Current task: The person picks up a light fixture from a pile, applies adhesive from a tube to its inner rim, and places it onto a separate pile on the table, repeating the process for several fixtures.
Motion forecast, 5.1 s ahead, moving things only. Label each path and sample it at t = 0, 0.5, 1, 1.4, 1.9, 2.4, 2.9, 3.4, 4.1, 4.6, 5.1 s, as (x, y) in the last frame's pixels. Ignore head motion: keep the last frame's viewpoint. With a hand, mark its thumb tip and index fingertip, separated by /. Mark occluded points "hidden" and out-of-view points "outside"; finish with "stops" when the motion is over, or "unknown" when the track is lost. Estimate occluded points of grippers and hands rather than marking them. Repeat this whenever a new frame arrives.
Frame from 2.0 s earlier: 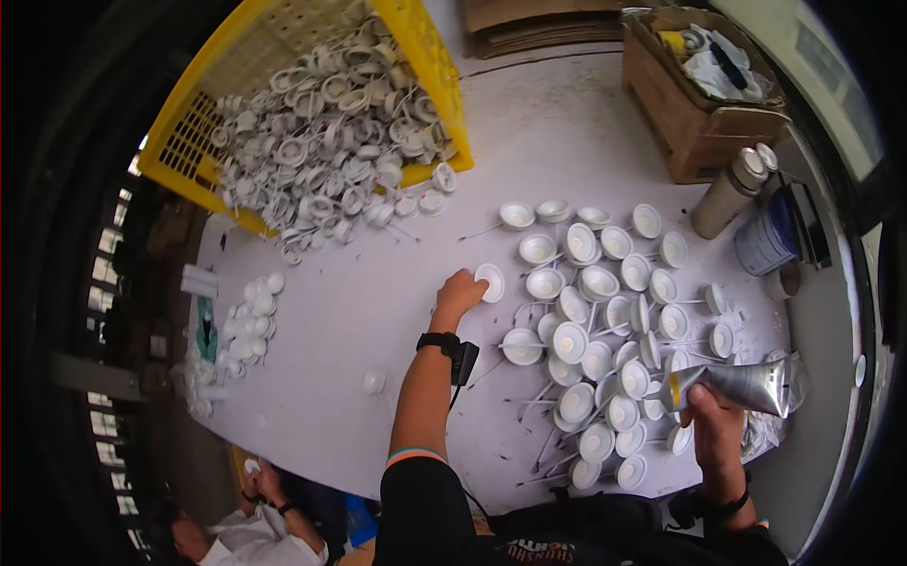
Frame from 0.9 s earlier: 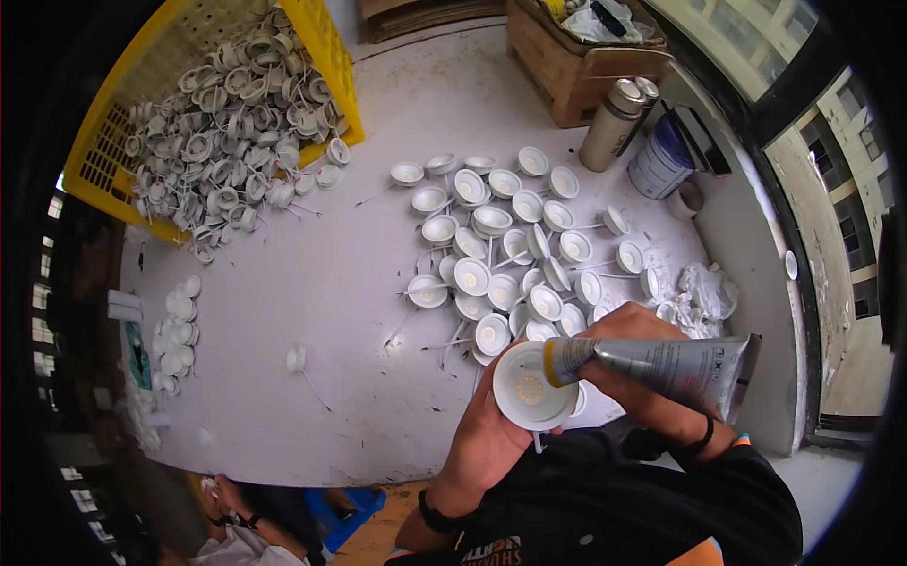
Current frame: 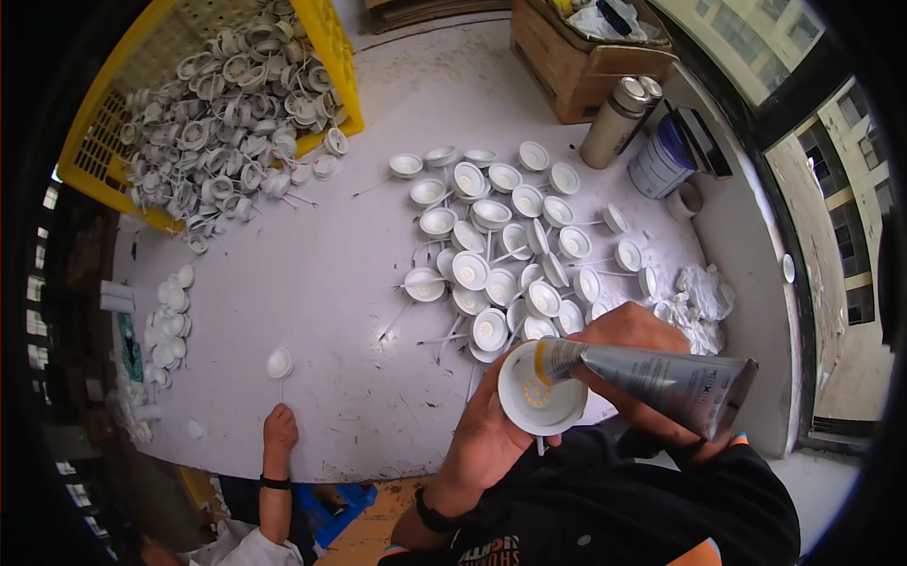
silver adhesive tube: (649, 379) (648, 411) (633, 383) (659, 351) (629, 312) (616, 289) (643, 301) (665, 347) (648, 388) (642, 396) (646, 400)
round white light fixture: (543, 388) (520, 386) (525, 375) (504, 372) (340, 339) (274, 355) (274, 355) (274, 355) (274, 355) hidden hidden
round white light fixture: (424, 283) (424, 283) (424, 283) (424, 283) (424, 283) (424, 283) (406, 303) (447, 383) (532, 400) stops
left hand: (495, 392)/(528, 350) (472, 402)/(500, 349) (477, 385)/(512, 347) (458, 375)/(497, 342) (321, 331)/(339, 332) (360, 309)/(354, 305) (402, 309)/(395, 313) (399, 371)/(448, 348) (475, 391)/(526, 362) (474, 394)/(529, 362) (469, 397)/(519, 358)
right hand: (582, 375)/(575, 357) (609, 396)/(597, 355) (557, 402)/(572, 377) (580, 363)/(585, 347) (570, 326)/(576, 314) (561, 302)/(567, 298) (587, 311)/(591, 307) (596, 363)/(599, 340) (579, 404)/(578, 375) (570, 397)/(562, 373) (592, 392)/(587, 353)

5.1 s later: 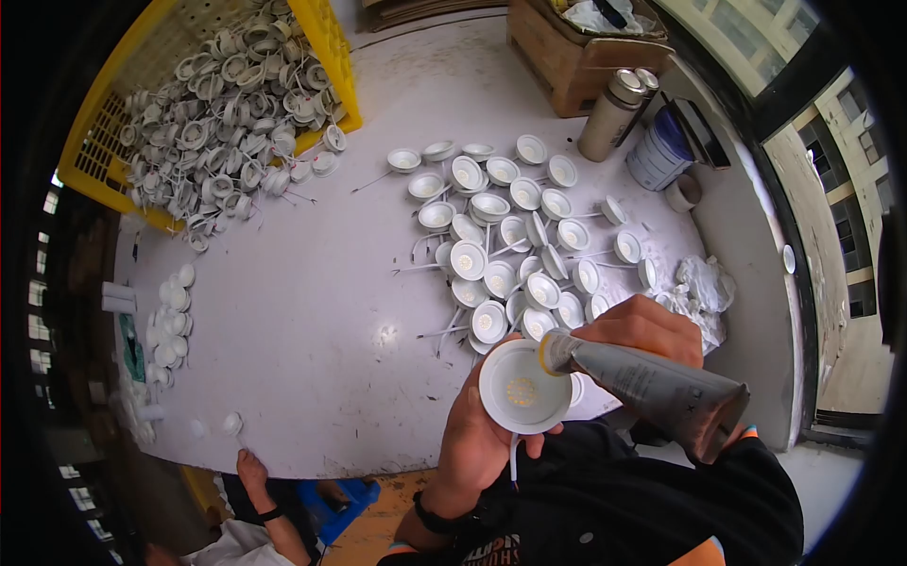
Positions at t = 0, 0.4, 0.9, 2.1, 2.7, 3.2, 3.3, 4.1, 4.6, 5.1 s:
silver adhesive tube: (645, 385) (646, 402) (618, 366) (646, 378) (643, 395) (613, 374) (611, 375) (647, 286) (632, 259) (641, 253)
round white light fixture: (526, 386) (534, 377) (541, 366) (506, 382) (490, 375) (537, 366) (542, 365) (312, 367) (313, 322) hidden
round white light fixture: (437, 215) (437, 215) (437, 215) (437, 215) (437, 215) (437, 215) (437, 215) (437, 215) (438, 215) (378, 235)
left hand: (466, 384)/(517, 346) (464, 379)/(506, 337) (473, 372)/(515, 330) (483, 410)/(486, 333) (480, 399)/(480, 326) (462, 370)/(505, 329) (463, 374)/(509, 329) (296, 363)/(297, 367) (429, 220)/(418, 233) (372, 239)/(375, 248)
right hand: (590, 378)/(584, 337) (602, 419)/(585, 390) (561, 363)/(547, 336) (586, 361)/(579, 331) (586, 395)/(571, 367) (545, 373)/(540, 358) (547, 371)/(547, 355) (596, 298)/(598, 296) (587, 270)/(590, 271) (596, 263)/(600, 261)

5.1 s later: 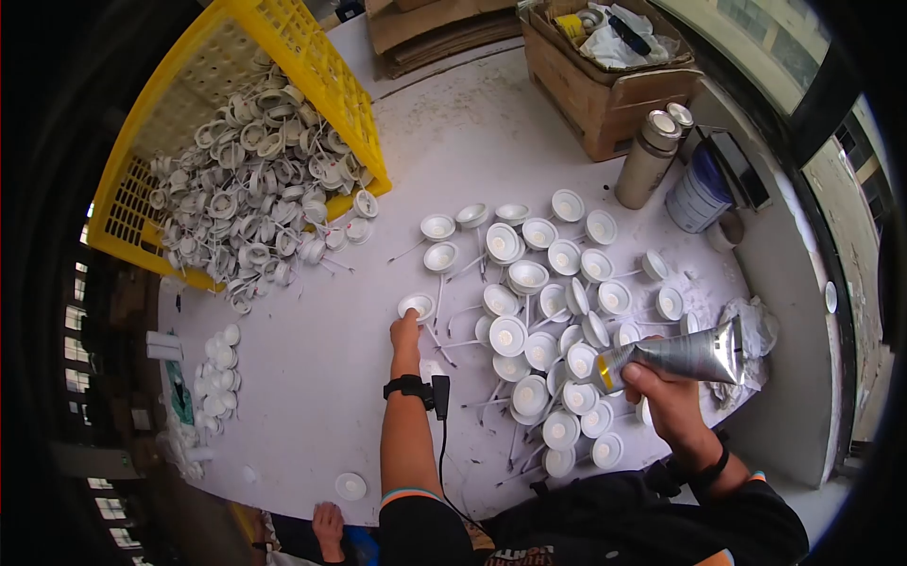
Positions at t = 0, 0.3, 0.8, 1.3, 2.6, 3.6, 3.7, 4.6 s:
silver adhesive tube: (673, 358) (689, 390) (679, 472) (658, 488) (653, 500) (690, 406) (692, 402) (706, 434)
round white light fixture: (417, 307) (381, 351) (538, 520) (518, 542) outside (379, 438) (369, 437) (373, 484)
left hand: (412, 309)/(416, 315) (374, 350)/(392, 339) (506, 478)/(545, 442) (511, 486)/(545, 448) (504, 483)/(523, 435) (360, 428)/(376, 423) (352, 429)/(365, 426) (514, 401)/(501, 398)
right hand: (626, 373)/(631, 366) (631, 406)/(636, 395) (609, 472)/(613, 457) (593, 482)/(594, 475) (591, 515)/(584, 500) (632, 424)/(633, 412) (634, 420)/(634, 408) (650, 450)/(659, 430)

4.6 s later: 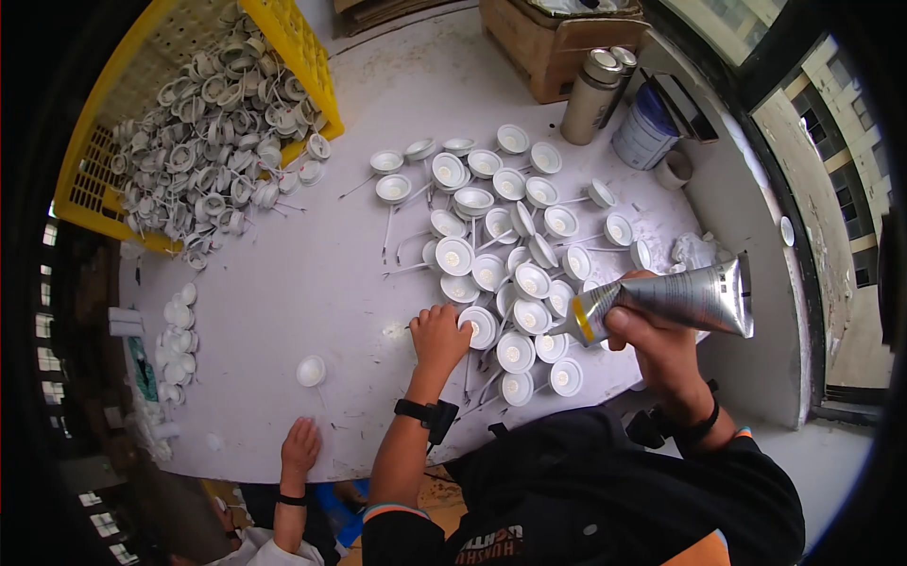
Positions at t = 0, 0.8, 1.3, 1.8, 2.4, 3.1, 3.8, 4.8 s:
silver adhesive tube: (666, 300) (646, 340) (623, 363) (619, 368) (624, 396) (607, 376) (673, 313) (729, 295)
round white light fixture: (476, 327) (494, 369) (498, 387) (495, 388) (489, 383) (498, 374) (346, 377) (339, 383)
left hand: (465, 323)/(452, 321) (437, 363)/(491, 340) (464, 373)/(507, 348) (468, 377)/(513, 349) (449, 378)/(483, 346) (446, 369)/(485, 336) (323, 373)/(340, 369) (529, 281)/(505, 284)
right hand: (608, 317)/(614, 303) (572, 355)/(578, 334) (552, 373)/(545, 354) (548, 374)/(541, 351) (580, 376)/(564, 334) (533, 380)/(525, 363) (610, 325)/(611, 319) (685, 292)/(684, 287)

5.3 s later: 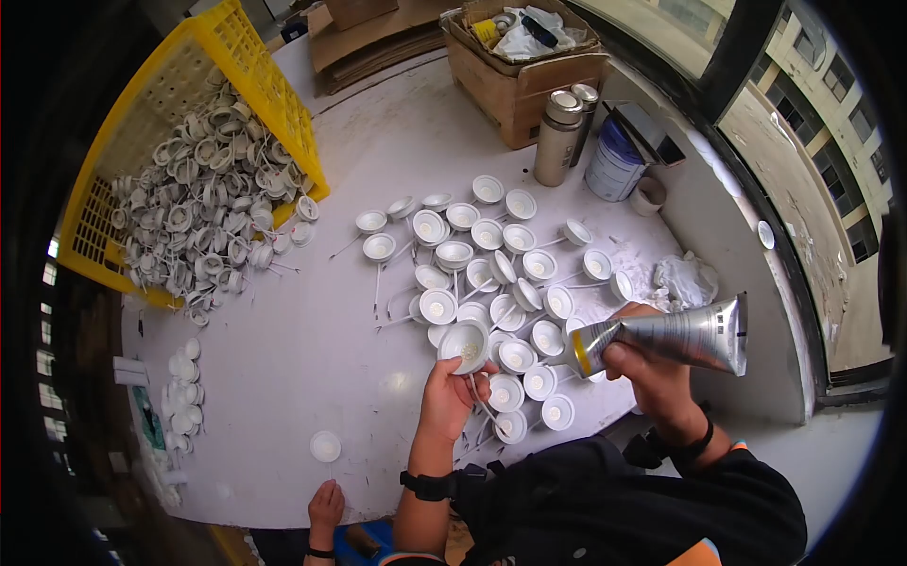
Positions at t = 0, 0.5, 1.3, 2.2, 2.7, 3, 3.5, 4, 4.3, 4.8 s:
silver adhesive tube: (666, 338) (622, 389) (601, 410) (595, 430) (568, 402) (611, 344) (613, 321) (602, 318) (604, 324) (595, 393)
round white light fixture: (463, 347) (496, 412) (493, 422) (474, 413) (474, 414) (413, 423) (318, 436) (294, 442) stops
round white light fixture: (441, 335) (441, 335) (441, 335) (441, 335) (441, 335) (441, 335) (441, 335) (440, 340) (392, 377) (472, 434)
left hand: (455, 358)/(479, 350) (453, 412)/(492, 380) (457, 419)/(493, 382) (439, 415)/(462, 380) (440, 417)/(471, 379) (374, 424)/(416, 394) (315, 426)/(310, 428) (441, 343)/(426, 347) (404, 378)/(414, 377) (439, 426)/(481, 394)
right hand: (608, 347)/(610, 336) (550, 401)/(548, 388) (538, 407)/(527, 388) (544, 442)/(521, 423) (510, 408)/(499, 389) (545, 365)/(547, 349) (567, 343)/(564, 334) (558, 340)/(557, 327) (556, 352)/(554, 336) (530, 409)/(530, 390)

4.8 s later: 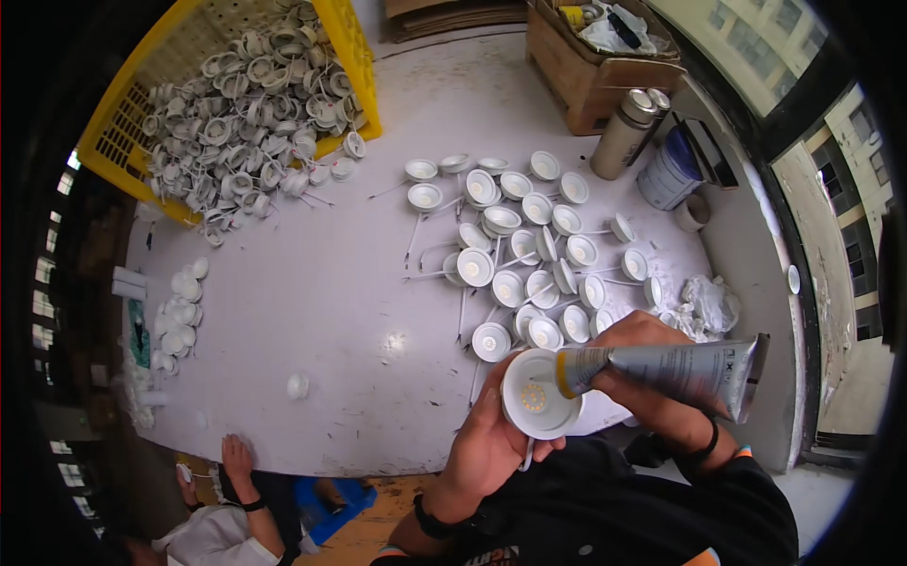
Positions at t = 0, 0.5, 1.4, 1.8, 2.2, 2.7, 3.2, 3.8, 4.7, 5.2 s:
silver adhesive tube: (663, 371) (652, 379) (643, 416) (636, 385) (626, 366) (635, 314) (644, 291) (646, 283) (666, 353) (645, 379)
round white light fixture: (541, 393) (536, 396) (530, 381) (532, 371) (536, 371) (431, 360) (315, 374) (287, 387) stops
round white light fixture: (475, 267) (475, 267) (475, 267) (475, 267) (475, 267) (475, 267) (475, 267) (474, 268) (520, 386) (532, 395)
left hand: (483, 385)/(528, 359) (487, 386)/(532, 363) (469, 379)/(503, 349) (465, 370)/(513, 345) (472, 366)/(525, 347) (403, 358)/(443, 338) (303, 366)/(300, 371) (465, 270)/(451, 266) (464, 374)/(512, 354) (476, 387)/(516, 360)
right hand: (596, 378)/(599, 358) (583, 377)/(582, 362) (610, 401)/(598, 359) (578, 405)/(573, 387) (567, 359)/(564, 343) (608, 320)/(583, 326) (613, 300)/(594, 294) (614, 289)/(603, 286) (599, 366)/(601, 338) (573, 381)/(573, 365)

